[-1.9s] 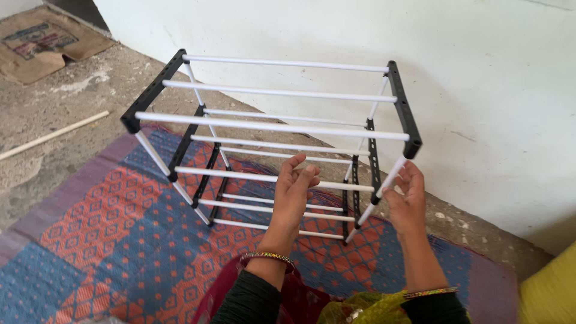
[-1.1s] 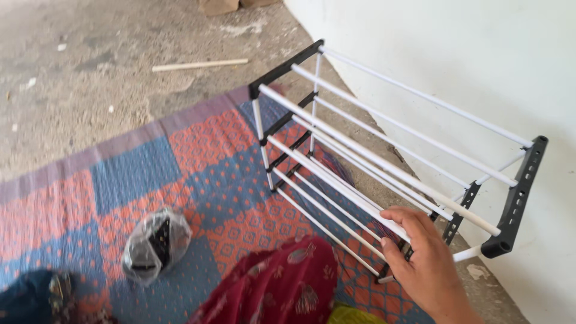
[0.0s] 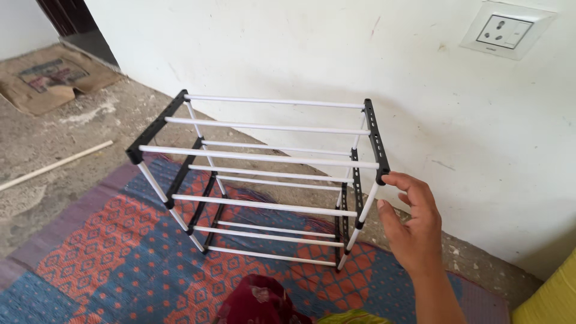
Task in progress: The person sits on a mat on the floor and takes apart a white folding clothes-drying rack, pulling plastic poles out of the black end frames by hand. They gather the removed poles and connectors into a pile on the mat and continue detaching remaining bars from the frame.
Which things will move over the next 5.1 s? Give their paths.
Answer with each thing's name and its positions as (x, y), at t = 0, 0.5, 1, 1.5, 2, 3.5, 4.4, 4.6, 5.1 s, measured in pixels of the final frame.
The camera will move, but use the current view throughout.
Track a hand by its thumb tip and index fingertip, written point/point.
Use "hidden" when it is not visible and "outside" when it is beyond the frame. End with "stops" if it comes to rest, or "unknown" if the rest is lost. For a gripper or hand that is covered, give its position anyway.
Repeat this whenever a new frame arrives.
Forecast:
white rack with black end frames: (265, 180) (265, 180) (262, 170) (266, 171) (264, 171) (272, 164) (271, 177) stops
white plastic pole: (256, 157) (256, 157) (244, 169) (249, 161) (247, 160) (262, 150) (281, 181) (286, 181) (293, 176)
left hand: (193, 291)/(188, 275) (359, 178)/(359, 152) (378, 188)/(369, 182) (380, 186)/(366, 186) (387, 198)/(381, 188) (396, 195)/(381, 186) (410, 175)/(395, 179) (410, 177)/(395, 180) (408, 191)/(390, 196)
right hand: (382, 201)/(387, 179) (393, 202)/(412, 177) (390, 191)/(398, 169) (395, 184)/(402, 165) (401, 179)/(385, 170) (405, 181)/(388, 170) (415, 180)/(417, 144) (411, 174)/(413, 140) (450, 187)/(458, 172)

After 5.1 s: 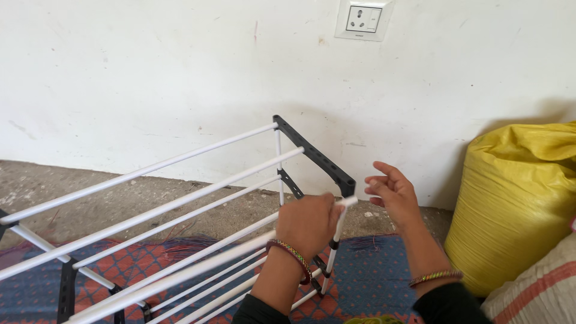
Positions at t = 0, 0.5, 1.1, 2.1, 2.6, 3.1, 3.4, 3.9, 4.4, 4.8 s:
white rack with black end frames: (198, 252) (205, 255) (202, 255) (197, 260) (186, 270) (190, 262) (185, 265) (185, 267) (181, 270) (185, 261)
white plastic pole: (216, 263) (289, 290) stops
white plastic pole: (157, 212) (164, 223) (160, 238) (158, 253) (166, 283) stops
white plastic pole: (144, 171) (144, 171) (144, 171) (144, 171) (132, 202) (141, 201) (141, 205) (137, 210) (136, 222) (139, 204)
left hand: (340, 205)/(325, 214) (309, 183)/(305, 167) (317, 172)/(313, 169) (292, 213)/(294, 205) (296, 158)/(288, 146) (293, 150)/(293, 140) (293, 149)/(293, 143) (292, 153)/(291, 146) (300, 153)/(289, 165) (299, 150)/(284, 168)
right hand: (372, 182)/(373, 164) (359, 180)/(348, 166) (338, 188)/(324, 161) (331, 172)/(319, 153) (346, 203)/(334, 172) (316, 166)/(300, 131) (315, 157)/(300, 132) (312, 157)/(297, 133) (311, 164)/(295, 139) (310, 159)/(300, 132)

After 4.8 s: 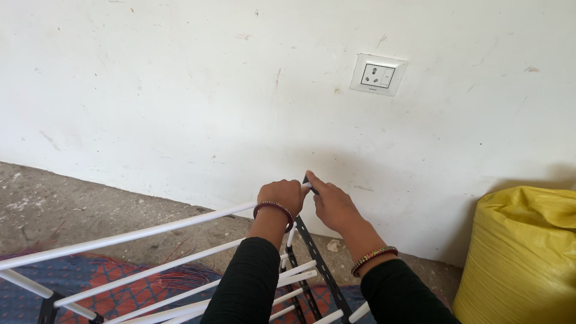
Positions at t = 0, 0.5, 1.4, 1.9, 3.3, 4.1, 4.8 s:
white rack with black end frames: (184, 290) (186, 297) (182, 296) (201, 293) (205, 309) (204, 314) outside
white plastic pole: (153, 229) (149, 237) (143, 243) (193, 217) outside stops
left hand: (308, 188)/(291, 204) (310, 188)/(293, 198) (314, 204)/(300, 213) (315, 215)/(302, 211) outside outside outside
right hand: (317, 198)/(309, 170) (318, 202)/(308, 173) (315, 178)/(313, 171) (330, 178)/(326, 169) outside/(238, 272) (216, 289)/(208, 279) outside

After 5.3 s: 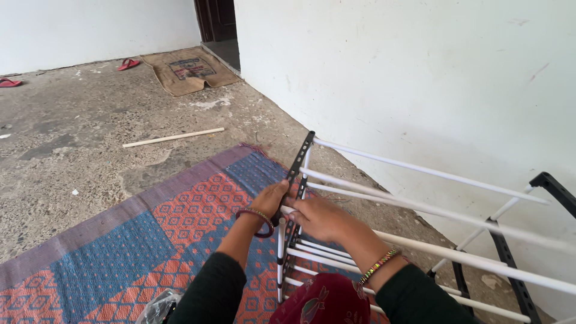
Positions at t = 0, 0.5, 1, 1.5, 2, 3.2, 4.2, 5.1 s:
white rack with black end frames: (383, 257) (390, 258) (394, 260) (402, 253) (393, 255) (400, 259) (390, 246) (392, 249)
white plastic pole: (432, 250) (429, 235) (429, 248) (416, 251) (423, 246) (401, 269) (411, 240) (408, 228)
white plastic pole: (428, 208) (428, 208) (428, 208) (428, 208) (428, 208) (428, 208) (400, 240) (402, 226)
left hand: (287, 183)/(291, 197) (297, 214)/(283, 199) (292, 206)/(291, 195) (291, 204)/(286, 194) (288, 203)/(289, 191) (297, 177)/(291, 189) (284, 196)/(278, 210) (275, 184)/(272, 180)
right hand: (290, 215)/(289, 208) (293, 212)/(303, 215) (293, 209)/(298, 205) (296, 207)/(305, 220) (300, 208)/(308, 205) (290, 220)/(302, 223) (334, 207)/(336, 200) (325, 210)/(320, 201)

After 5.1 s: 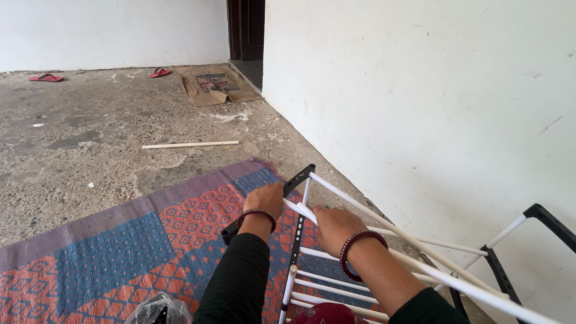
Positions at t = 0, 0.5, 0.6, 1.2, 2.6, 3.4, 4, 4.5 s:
white rack with black end frames: (387, 279) (397, 277) (397, 278) (386, 276) (376, 272) (374, 263) (379, 267) (377, 272)
white plastic pole: (405, 260) (399, 267) (400, 270) (364, 276) (464, 271) (419, 228) (403, 232) (368, 263)
white plastic pole: (396, 256) (391, 261) (392, 263) (412, 281) (472, 270) (416, 214) (392, 221) (404, 228)
white plastic pole: (405, 237) (405, 237) (405, 237) (405, 237) (405, 237) (416, 214) (396, 207) (418, 228)
left hand: (278, 198)/(276, 193) (280, 194)/(281, 191) (281, 195)/(281, 190) (293, 190)/(282, 211) (274, 182)/(260, 202) (310, 176)/(299, 175) (305, 181)/(302, 179) (306, 173)/(301, 178)
right hand: (324, 231)/(320, 221) (327, 231)/(323, 221) (325, 231)/(323, 223) (321, 237)/(321, 240) (402, 258)/(399, 257) (348, 196)/(351, 198) (337, 203)/(343, 204) (328, 206)/(337, 217)

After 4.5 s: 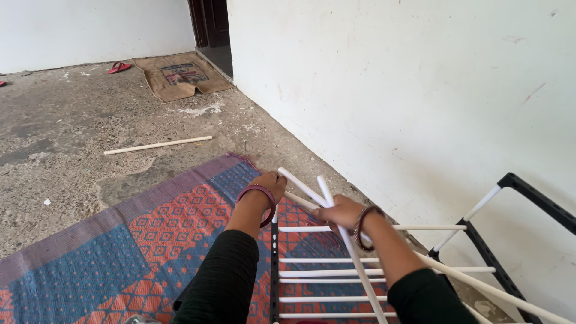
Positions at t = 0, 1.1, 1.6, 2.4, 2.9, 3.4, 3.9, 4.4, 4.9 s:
white rack with black end frames: (373, 270) (387, 279) (386, 276) (367, 259) stops
white plastic pole: (362, 274) (412, 284) (366, 294) (430, 253) (495, 292) outside outside outside (185, 193)
white plastic pole: (400, 252) (411, 261) (394, 278) (429, 218) (505, 269) outside outside outside (179, 185)
white plastic pole: (419, 257) (417, 277) (407, 290) (471, 246) outside outside outside hidden (64, 281)
left hand: (283, 177)/(278, 181) (279, 182)/(277, 184) (279, 200)/(271, 194) (317, 197)/(300, 155) outside/(485, 276) outside/(533, 323) outside outside (104, 57)/(99, 89)
right hand: (311, 213)/(323, 224) (314, 223)/(318, 214) (303, 219)/(304, 218) (411, 210)/(409, 210) (494, 257)/(485, 249) outside/(534, 319) outside/(536, 315) outside (253, 318)/(270, 282)

